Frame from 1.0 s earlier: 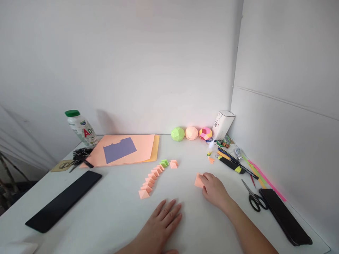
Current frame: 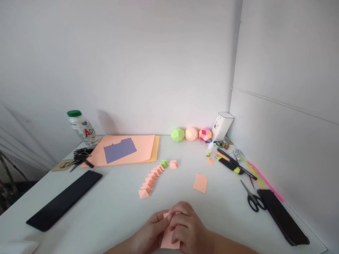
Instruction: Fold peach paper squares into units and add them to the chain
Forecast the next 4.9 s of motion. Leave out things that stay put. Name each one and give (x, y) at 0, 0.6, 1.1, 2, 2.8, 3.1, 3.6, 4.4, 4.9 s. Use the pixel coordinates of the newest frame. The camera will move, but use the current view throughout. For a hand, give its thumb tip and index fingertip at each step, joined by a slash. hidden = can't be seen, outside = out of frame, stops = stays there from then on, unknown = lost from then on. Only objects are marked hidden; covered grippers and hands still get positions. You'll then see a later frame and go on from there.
peach paper square: (169, 236) (167, 219) (168, 219) (167, 220) (171, 215) (168, 211) (170, 211) (170, 208) (170, 208)
yellow-orange paper square: (222, 155) (222, 155) hidden hidden (211, 176) stops
left hand: (173, 211)/(179, 220) (170, 202)/(171, 212) (171, 201)/(173, 211) (171, 202)/(172, 212) (173, 213)/(175, 208) (170, 206)/(173, 203) (170, 205)/(176, 208) (170, 206)/(172, 212) (168, 203)/(168, 210)
right hand: (168, 241)/(175, 245) (227, 162)/(224, 161) unknown

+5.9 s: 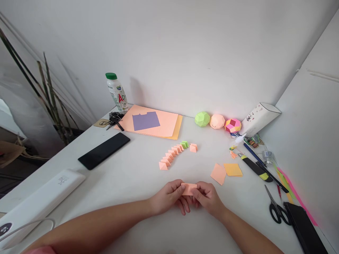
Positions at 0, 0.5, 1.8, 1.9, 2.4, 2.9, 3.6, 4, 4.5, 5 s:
left hand: (188, 183)/(189, 195) (190, 188)/(187, 194) (194, 194)/(189, 202) (193, 195)/(189, 203) (193, 198)/(187, 203) (192, 192)/(189, 202) (193, 196)/(189, 202) (191, 193)/(184, 196) (188, 184)/(188, 185) (189, 188)/(191, 188)
right hand: (192, 189)/(196, 198) (193, 190)/(198, 199) (193, 191)/(199, 201) (193, 191)/(199, 201) (192, 201)/(194, 203) (197, 195)/(199, 197) (192, 195)/(192, 200) (194, 192)/(196, 195) (194, 188)/(196, 189) (193, 188)/(194, 189)

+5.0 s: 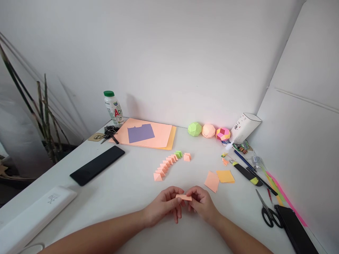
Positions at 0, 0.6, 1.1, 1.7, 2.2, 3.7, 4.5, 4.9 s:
left hand: (182, 196)/(184, 197) (183, 195)/(186, 195) (186, 206)/(187, 195) (184, 197)/(183, 205) (183, 193)/(182, 201) (185, 200)/(184, 203) stops
right hand: (186, 197)/(188, 198) (187, 199)/(186, 195) (188, 200)/(186, 195) (188, 195)/(184, 198) (187, 208)/(184, 206) (186, 198)/(184, 200) stops

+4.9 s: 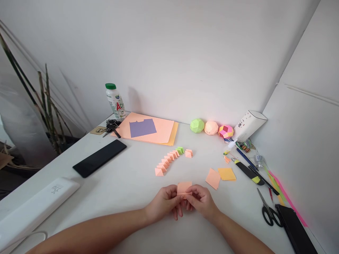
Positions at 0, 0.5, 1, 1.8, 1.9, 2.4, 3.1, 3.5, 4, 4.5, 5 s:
peach paper square: (184, 189) (185, 190) (184, 190) (184, 194) (185, 197) (184, 198) (182, 196) (184, 197) (188, 193) stops
left hand: (186, 194)/(183, 200) (186, 194)/(183, 200) (187, 195)/(183, 201) (187, 197)/(184, 205) (186, 199)/(185, 206) (180, 202)/(177, 205) (181, 201)/(178, 204) (179, 203)/(178, 206) (181, 199)/(176, 201) (183, 194)/(181, 198) (182, 190)/(179, 199)
right hand: (186, 195)/(186, 196) (187, 194)/(187, 191) (188, 194)/(189, 179) (186, 197)/(187, 204) (186, 197)/(186, 204) (186, 203)/(188, 206) (189, 201)/(192, 200) (187, 201)/(188, 204) (190, 197)/(188, 198) (185, 198)/(190, 207) (186, 201)/(188, 205)

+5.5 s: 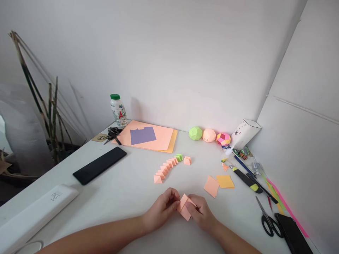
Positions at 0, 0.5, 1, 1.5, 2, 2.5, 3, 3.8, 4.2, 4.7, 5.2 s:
peach paper square: (186, 207) (186, 208) (185, 205) (182, 203) (181, 201) (182, 202) (184, 200) stops
left hand: (181, 201)/(180, 204) (183, 205)/(183, 209) (182, 197)/(180, 207) (180, 196)/(175, 205) (179, 193)/(177, 205) (180, 194)/(177, 207) (183, 203)/(183, 208) (182, 200)/(178, 209) (184, 201)/(178, 209) (183, 201)/(176, 210) (183, 200)/(179, 208)
right hand: (186, 202)/(191, 214) (184, 205)/(192, 218) (189, 199)/(186, 213) (189, 214)/(185, 205) (186, 211)/(181, 199) (185, 213)/(182, 202) (186, 204)/(183, 207) (186, 202)/(185, 205) (186, 203)/(185, 201) (186, 203)/(186, 203) (186, 202)/(190, 200)

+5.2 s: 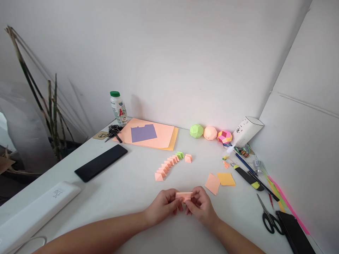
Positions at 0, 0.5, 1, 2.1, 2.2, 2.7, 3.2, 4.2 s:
peach paper square: (183, 196) (184, 195) (184, 196) (183, 198) (183, 198) (184, 197) (187, 197) (189, 203)
left hand: (184, 197)/(181, 205) (184, 195)/(183, 204) (183, 198)/(178, 206) (186, 200)/(179, 207) (187, 200)/(181, 208) (184, 202)/(177, 205) (185, 199)/(177, 205) (185, 207)/(179, 198)
right hand: (187, 199)/(192, 197) (186, 196)/(186, 204) (187, 198)/(189, 206) (189, 206)/(191, 205) (188, 206)/(192, 206) (190, 204)/(192, 204) (186, 205)/(187, 204) (187, 207)/(187, 210)

